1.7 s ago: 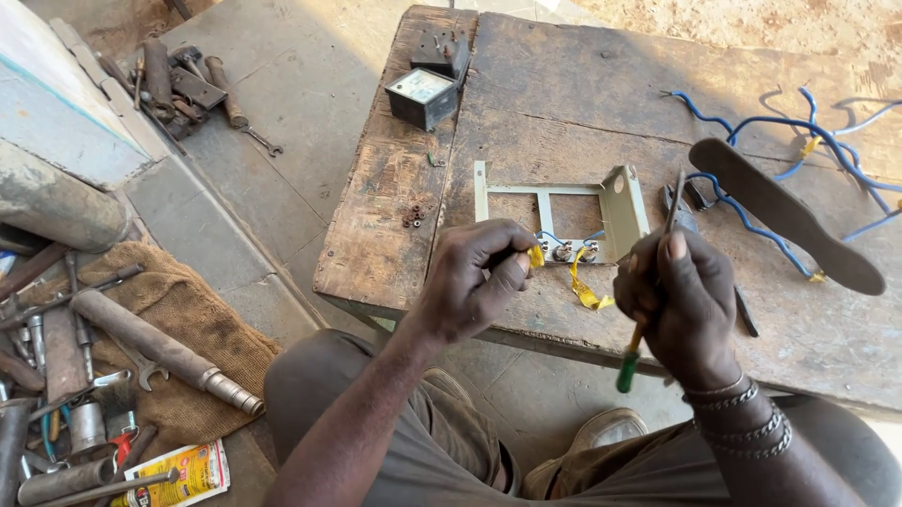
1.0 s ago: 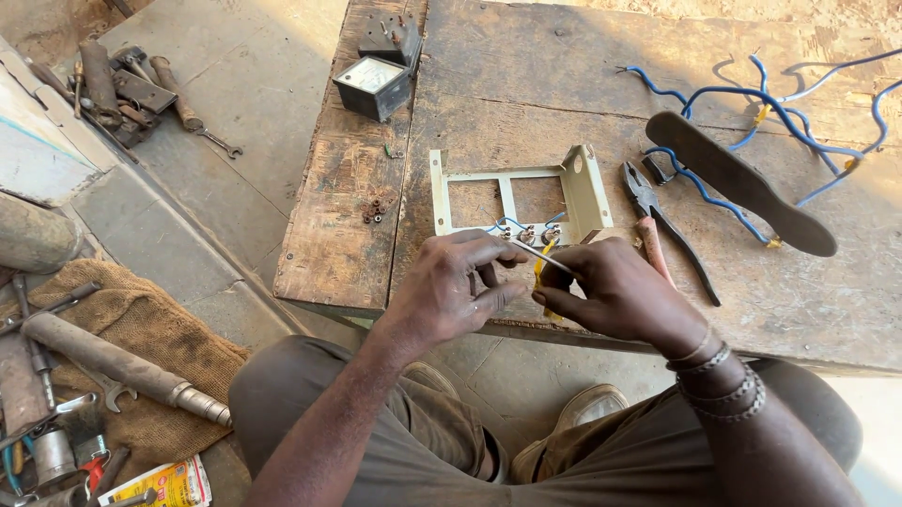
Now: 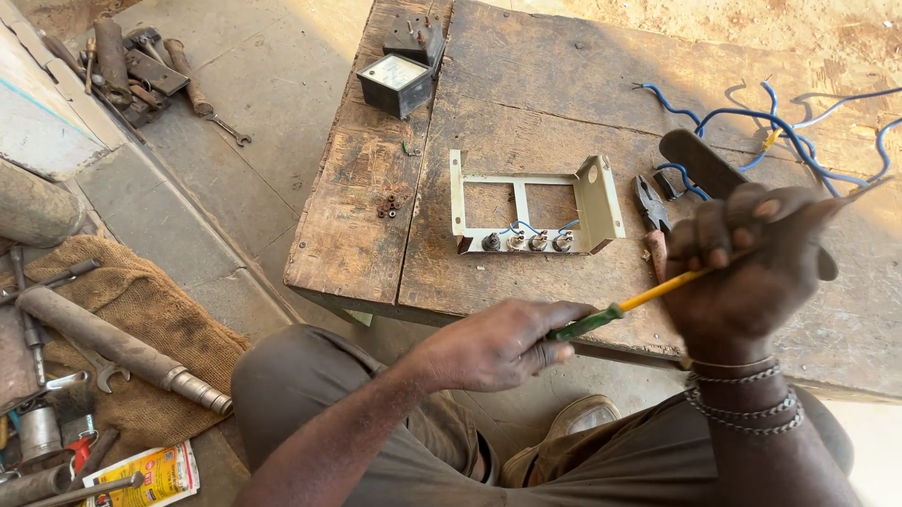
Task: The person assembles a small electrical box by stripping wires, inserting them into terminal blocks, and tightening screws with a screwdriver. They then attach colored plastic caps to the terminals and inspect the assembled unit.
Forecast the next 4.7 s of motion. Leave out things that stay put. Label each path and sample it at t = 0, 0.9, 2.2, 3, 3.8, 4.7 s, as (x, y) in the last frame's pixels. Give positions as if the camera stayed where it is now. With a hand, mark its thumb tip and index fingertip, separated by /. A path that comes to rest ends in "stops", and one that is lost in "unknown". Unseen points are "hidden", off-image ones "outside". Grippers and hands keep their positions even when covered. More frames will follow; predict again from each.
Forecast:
green-handled screwdriver with yellow shaft: (660, 290) (261, 260) outside (221, 169) (76, 206) outside
cream metal box frame with terminals: (533, 208) (464, 221) (405, 258) (413, 220) (401, 238) (399, 241)
small yellow tape scrap: (437, 327) (229, 416) hidden hidden hidden hidden
left hand: (579, 359)/(599, 314) (318, 290)/(318, 265) (201, 324)/(208, 306) (245, 232)/(249, 232) (211, 270)/(216, 255) (207, 286)/(223, 264)
right hand: (846, 208)/(761, 217) (247, 221)/(309, 204) outside (251, 82)/(219, 108) (16, 163)/(89, 125) outside

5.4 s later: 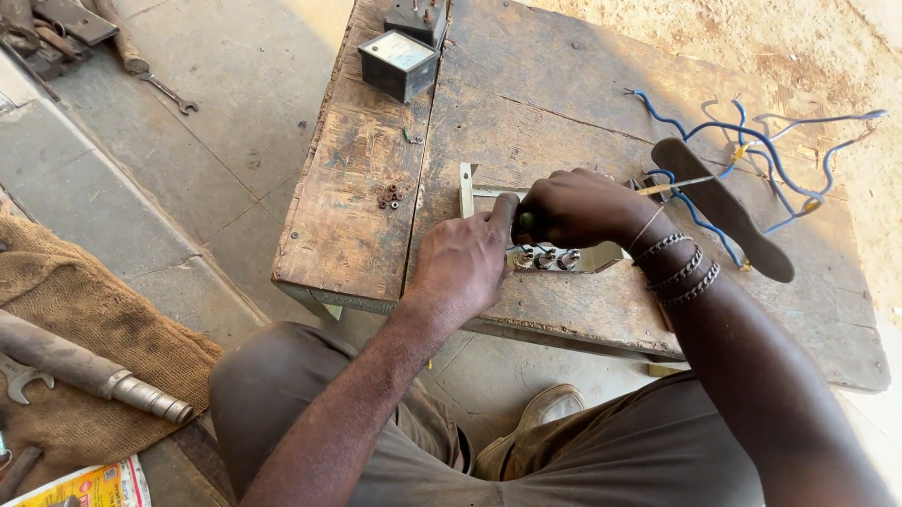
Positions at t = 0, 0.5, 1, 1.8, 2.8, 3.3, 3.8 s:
green-handled screwdriver with yellow shaft: (645, 192) (622, 173) (799, 158) (762, 163) (739, 209) (773, 205) (624, 65)
cream metal box frame with terminals: (538, 251) (556, 227) (598, 188) (602, 196) (606, 217) (589, 226) (541, 145)
left hand: (489, 258)/(500, 193) (505, 261)/(537, 192) (597, 235)/(600, 222) (598, 226)/(595, 223) (595, 257)/(594, 249) (574, 266)/(573, 258) (538, 169)/(533, 177)
right hand: (514, 240)/(529, 228) (574, 187)/(608, 187) outside/(893, 147) outside/(852, 151) outside/(899, 136) outside outside

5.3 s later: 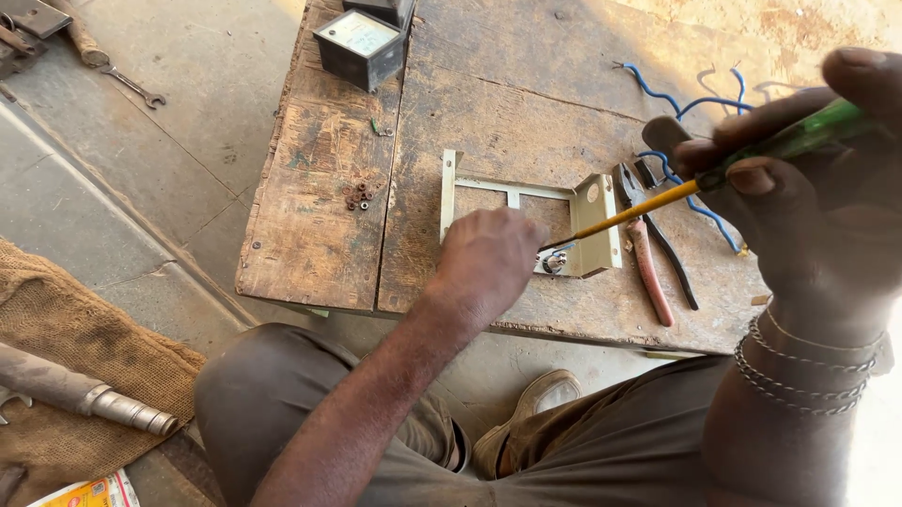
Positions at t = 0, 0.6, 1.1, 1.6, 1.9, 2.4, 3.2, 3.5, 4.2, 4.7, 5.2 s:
green-handled screwdriver with yellow shaft: (682, 190) (830, 227) outside outside outside hidden hidden outside (792, 175) (767, 215) (797, 138)
cream metal box frame with terminals: (527, 208) (609, 223) (630, 202) (650, 203) (707, 203) (797, 239) (768, 273) (768, 273) (563, 216) (562, 229) (556, 226)
left hand: (508, 246)/(510, 241) (588, 243)/(586, 248) (600, 239)/(605, 236) (642, 247)/(630, 245) (686, 254)/(667, 262) (760, 293)/(746, 299) (758, 171)/(760, 146) (787, 295)/(809, 240) (543, 272)/(547, 245) (531, 273)/(545, 259) (515, 257)/(518, 251)
right hand: (720, 174)/(785, 110) (862, 192)/outside outside outside outside unknown

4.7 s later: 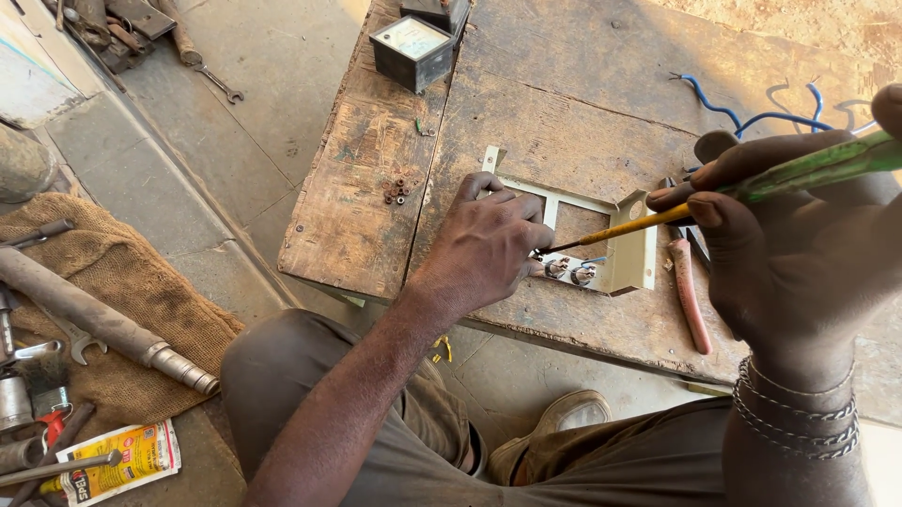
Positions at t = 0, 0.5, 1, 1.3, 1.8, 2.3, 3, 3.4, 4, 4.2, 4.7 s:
green-handled screwdriver with yellow shaft: (676, 214) (650, 155) (488, 22) (477, 107) (554, 186) (462, 164) (501, 156) (510, 155) (467, 171) (507, 173) (477, 169)
cream metal box frame with terminals: (564, 228) (560, 225) (511, 158) (504, 191) (499, 218) (506, 220) (505, 213) (512, 217) (515, 217) (510, 221) (503, 221)
left hand: (530, 262)/(543, 251) (518, 247)/(521, 242) (462, 156)/(469, 169) (452, 191)/(461, 199) (434, 228)/(448, 230) (442, 233)/(463, 226) (448, 243)/(450, 221) (456, 253)/(458, 226) (458, 251)/(461, 224) (447, 252)/(451, 232) (437, 269)/(430, 233)
right hand: (714, 184)/(766, 135) (780, 58)/(784, 30) outside outside (591, 150)/(638, 100) (595, 97)/(554, 87) (666, 93)/(606, 124) (716, 31)/(625, 96) (656, 127)/(586, 166) (718, 23)/(638, 114) (592, 112)/(537, 172)

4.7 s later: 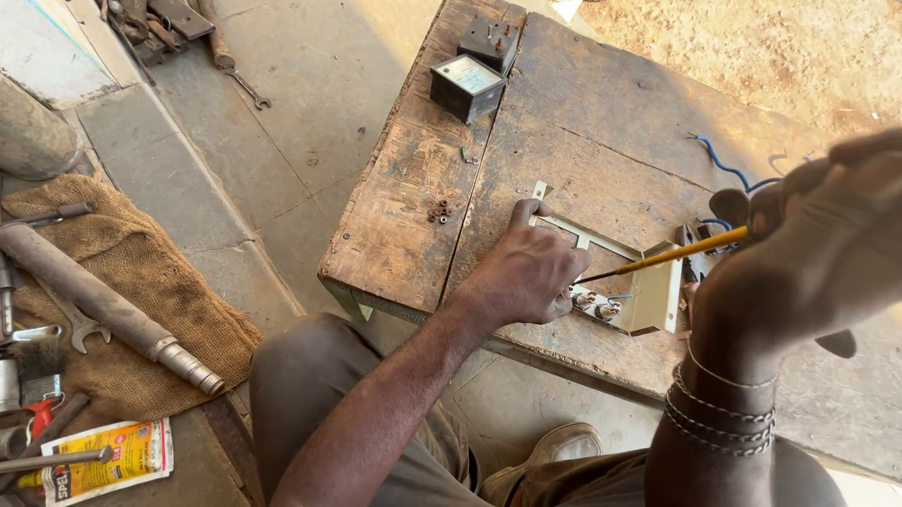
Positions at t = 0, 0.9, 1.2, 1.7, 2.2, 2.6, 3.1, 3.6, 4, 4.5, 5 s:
green-handled screwdriver with yellow shaft: (722, 239) (693, 264) (723, 268) (892, 272) outside (891, 325) (876, 324) (856, 319) (858, 324) (859, 328) (849, 323)
cream metal box frame with terminals: (598, 265) (602, 268) (604, 262) (604, 262) (622, 284) (620, 277) (621, 273) (631, 277) (632, 281) (640, 281) (644, 284)
left hand: (561, 305)/(560, 272) (568, 285)/(567, 280) (598, 239)/(591, 236) (587, 158)/(584, 127) (617, 338)/(624, 316) (628, 311)/(638, 304) (667, 319)/(669, 290) (665, 318)/(688, 296) (660, 321)/(680, 299) (667, 325)/(691, 305) (666, 329)/(686, 306)
right hand: (867, 219)/(786, 250) outside/(889, 239) (832, 280)/(846, 219) outside outside outside outside (897, 300)/outside (901, 306)/outside (893, 324)/outside (891, 313)/outside

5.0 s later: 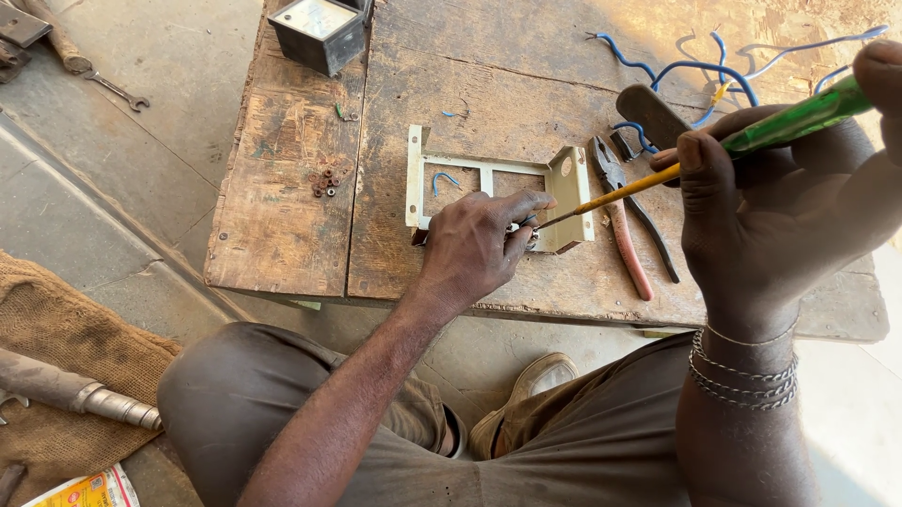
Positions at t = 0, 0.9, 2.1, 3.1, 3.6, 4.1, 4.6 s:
green-handled screwdriver with yellow shaft: (668, 172) (624, 109) (655, 122) (812, 91) (771, 71) (735, 53) (676, 85)
cream metal box frame with terminals: (496, 189) (478, 141) (480, 162) (744, 122) (747, 124) (750, 126) (432, 129)
short blue wire piece: hidden hidden hidden (457, 93) (444, 99) (431, 104) (431, 104)
left hand: (533, 231)/(547, 201) (518, 192)/(531, 167) (509, 209)/(526, 179) (488, 93)/(499, 56) unknown
right hand: (703, 147)/(771, 112) (763, 15)/outside (719, 92)/(703, 75) (817, 52)/outside unknown

